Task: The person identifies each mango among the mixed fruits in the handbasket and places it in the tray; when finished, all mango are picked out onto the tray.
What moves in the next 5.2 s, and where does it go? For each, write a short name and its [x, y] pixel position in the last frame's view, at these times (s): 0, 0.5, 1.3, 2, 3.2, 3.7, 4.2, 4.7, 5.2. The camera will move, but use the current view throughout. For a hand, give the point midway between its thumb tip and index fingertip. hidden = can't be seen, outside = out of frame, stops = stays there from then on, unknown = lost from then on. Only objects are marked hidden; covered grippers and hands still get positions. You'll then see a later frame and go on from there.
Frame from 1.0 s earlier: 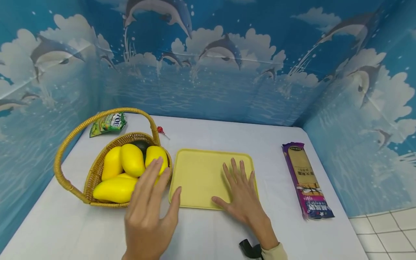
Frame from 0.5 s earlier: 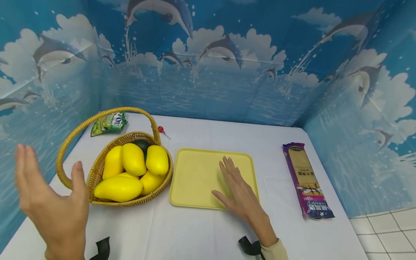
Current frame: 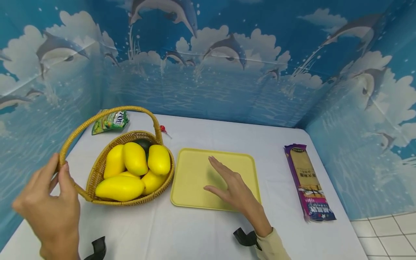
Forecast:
yellow mango: [159, 160] [159, 160] [158, 160] [162, 160] [196, 165] [193, 164] stops
left hand: [65, 157] [66, 156] [67, 158] [68, 161] [77, 167] stops
right hand: [213, 173] [193, 168] [166, 162] [171, 161] [204, 168] [201, 168] stops

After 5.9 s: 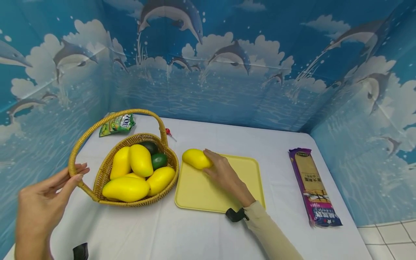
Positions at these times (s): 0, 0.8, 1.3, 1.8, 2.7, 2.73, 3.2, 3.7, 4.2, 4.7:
yellow mango: [141, 160] [141, 160] [141, 160] [140, 159] [142, 155] [142, 155] [157, 156] [178, 169] [195, 173] [197, 179]
right hand: [210, 161] [204, 152] [158, 155] [145, 158] [150, 153] [151, 153] [168, 155] [191, 169] [208, 173] [211, 178]

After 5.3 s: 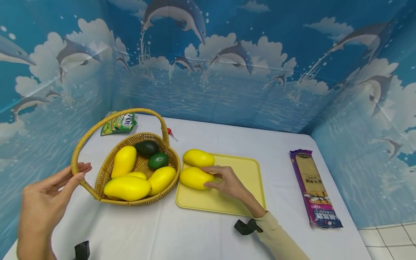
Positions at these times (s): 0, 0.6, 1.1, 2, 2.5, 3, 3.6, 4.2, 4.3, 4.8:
yellow mango: [198, 178] [196, 177] [196, 177] [188, 179] stops
right hand: [209, 178] [210, 175] [210, 175] [212, 169] [174, 170] [143, 174] [137, 181] [137, 182] [137, 182] [140, 179]

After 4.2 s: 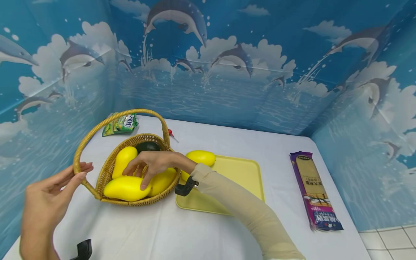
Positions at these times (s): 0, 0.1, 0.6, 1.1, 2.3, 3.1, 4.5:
yellow mango: [127, 188] [127, 188] [130, 186] [149, 183] [200, 194] [197, 197] [196, 196]
right hand: [138, 182] [138, 182] [141, 179] [163, 177] [213, 191] stops

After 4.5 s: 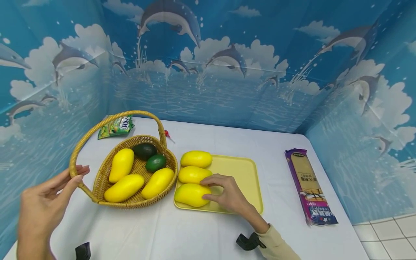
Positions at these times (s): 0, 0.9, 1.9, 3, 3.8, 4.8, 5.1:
yellow mango: [122, 165] [122, 165] [122, 165] [122, 166] [121, 169] [136, 165] [151, 166]
right hand: [207, 191] [193, 176] [132, 159] [132, 159] [133, 162] [148, 160] [164, 162]

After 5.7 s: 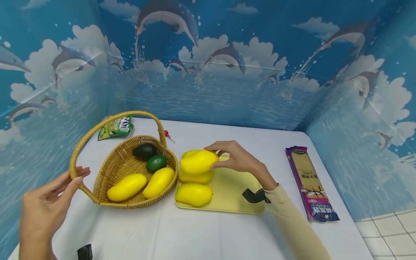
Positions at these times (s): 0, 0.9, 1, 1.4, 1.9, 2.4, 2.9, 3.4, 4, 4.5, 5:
yellow mango: [199, 162] [235, 159] stops
right hand: [213, 159] [249, 158] [249, 158] [249, 158] [250, 158] [251, 156] [241, 141] [182, 157] [143, 167] [139, 170] [138, 177]

